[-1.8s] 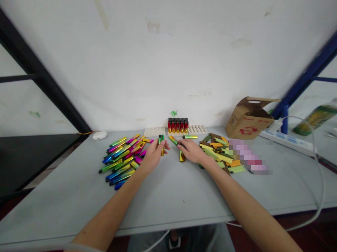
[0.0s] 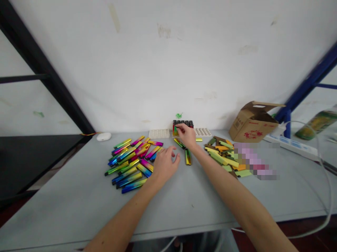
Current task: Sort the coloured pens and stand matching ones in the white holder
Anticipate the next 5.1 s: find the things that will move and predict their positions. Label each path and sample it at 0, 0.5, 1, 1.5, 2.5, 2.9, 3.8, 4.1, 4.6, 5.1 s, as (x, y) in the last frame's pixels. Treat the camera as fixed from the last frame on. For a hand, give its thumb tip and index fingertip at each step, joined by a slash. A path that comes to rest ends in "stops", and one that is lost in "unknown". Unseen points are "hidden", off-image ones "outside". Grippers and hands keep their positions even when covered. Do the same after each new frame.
green-gold metallic lighter: (180, 143) (180, 143) (180, 143) (180, 143) (176, 151) (177, 152) (171, 154) (172, 154) (174, 154) (169, 154)
left hand: (177, 154)/(177, 150) (177, 155)/(178, 155) (177, 154)/(177, 155) (176, 153)/(177, 154) (178, 153)/(180, 146) (179, 151)/(183, 150) (170, 143)/(171, 161) (168, 142)/(177, 157) (173, 142)/(178, 156) (170, 144)/(171, 157)
right hand: (178, 129)/(175, 127) (176, 129)/(172, 127) (175, 128)/(172, 127) (181, 133)/(179, 128) (178, 151)/(176, 146) (187, 146)/(186, 144) (182, 153)/(181, 148) stops

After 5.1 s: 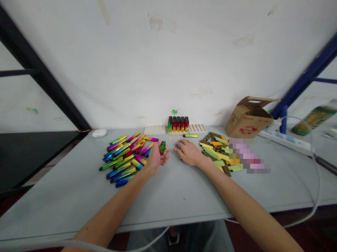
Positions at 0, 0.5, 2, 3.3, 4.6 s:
green-gold metallic lighter: (162, 149) (162, 148) (162, 148) (169, 144) (173, 127)
left hand: (163, 140)/(164, 153) (162, 139)/(164, 152) (162, 140)/(165, 152) (175, 145)/(171, 144) (176, 151)/(176, 148)
right hand: (175, 149)/(175, 146) (174, 150)/(175, 146) (174, 150)/(175, 146) (174, 141)/(173, 139) (177, 126)/(175, 123)

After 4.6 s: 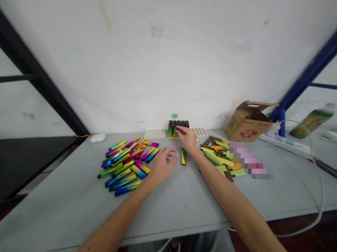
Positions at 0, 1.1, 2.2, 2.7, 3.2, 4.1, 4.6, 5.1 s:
green-gold metallic lighter: (184, 157) (184, 157) (182, 153) (179, 147) (182, 150) (183, 150) (184, 151) (181, 149)
left hand: (177, 156)/(177, 153) (176, 156)/(177, 155) (172, 152)/(172, 148) (180, 154)/(181, 160) (184, 158)/(182, 165) (185, 157)/(185, 162) (185, 157)/(187, 162) (184, 157)/(185, 159)
right hand: (178, 130)/(175, 127) (179, 134)/(176, 126) (181, 151)/(179, 143) (182, 143)/(175, 146) (184, 140)/(171, 146) (192, 133)/(178, 138) (187, 146)/(179, 136) (182, 146)/(180, 148)

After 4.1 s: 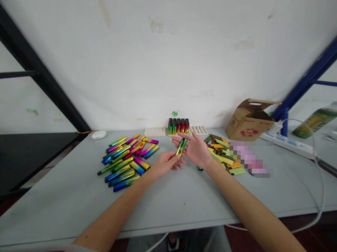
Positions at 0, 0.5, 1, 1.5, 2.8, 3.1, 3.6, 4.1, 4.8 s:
green-gold metallic lighter: (182, 148) (182, 148) (179, 147) (168, 148) (162, 150) (164, 151) (164, 151) (162, 150) (173, 148)
left hand: (184, 155)/(184, 159) (184, 154)/(186, 160) (183, 155)/(184, 156) (175, 147)/(176, 148) (163, 143)/(164, 155) (164, 145)/(166, 156) (164, 144)/(166, 156) (160, 140)/(166, 152) (177, 149)/(177, 147)
right hand: (191, 131)/(178, 136) (186, 143)/(178, 134) (181, 144)/(179, 146) (200, 132)/(183, 134) (199, 134)/(183, 138) (198, 134)/(183, 137) (197, 134)/(183, 137) (198, 134)/(183, 137) (177, 147)/(178, 139)

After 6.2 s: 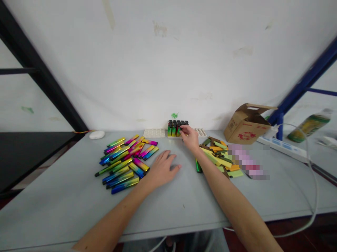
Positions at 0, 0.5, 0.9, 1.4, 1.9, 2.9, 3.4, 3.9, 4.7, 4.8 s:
green-gold metallic lighter: (198, 165) (198, 165) (198, 165) (195, 165) (178, 157) (173, 153) (175, 155) (182, 153) (189, 149) (188, 149)
left hand: (178, 166)/(176, 157) (177, 164)/(176, 157) (178, 166)/(176, 157) (177, 168)/(176, 158) (172, 158)/(170, 150) (176, 152)/(174, 150) (181, 156)/(177, 157) (186, 162)/(184, 168) (184, 159)/(182, 166) (184, 159)/(182, 166)
right hand: (181, 131)/(179, 127) (181, 134)/(179, 126) (190, 133)/(187, 132) (201, 159)/(191, 157) (184, 159)/(183, 156) (180, 152)/(177, 152) (178, 151)/(178, 153) (181, 147)/(175, 149) (192, 138)/(184, 139) (192, 139)/(184, 140)

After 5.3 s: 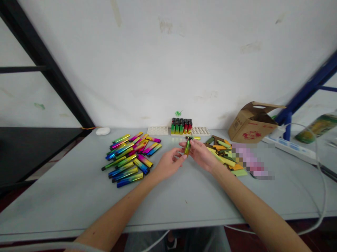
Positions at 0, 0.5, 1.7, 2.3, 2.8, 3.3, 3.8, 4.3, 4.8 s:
green-gold metallic lighter: (188, 146) (183, 146) (168, 151) (169, 150) (167, 150) (168, 150) (168, 149) (173, 148) (181, 148)
left hand: (187, 157)/(186, 153) (184, 155)/(182, 156) (172, 141)/(174, 152) (171, 141)/(170, 156) (166, 142)/(168, 154) (168, 142)/(170, 154) (168, 142)/(170, 154) (176, 145)/(176, 148) (186, 154)/(182, 151)
right hand: (190, 141)/(188, 145) (186, 146)/(183, 145) (195, 139)/(188, 140) (193, 140)/(187, 142) (194, 140)/(187, 141) (195, 139)/(188, 141) (195, 139)/(187, 142) (190, 140)/(185, 143) (183, 147)/(181, 147)

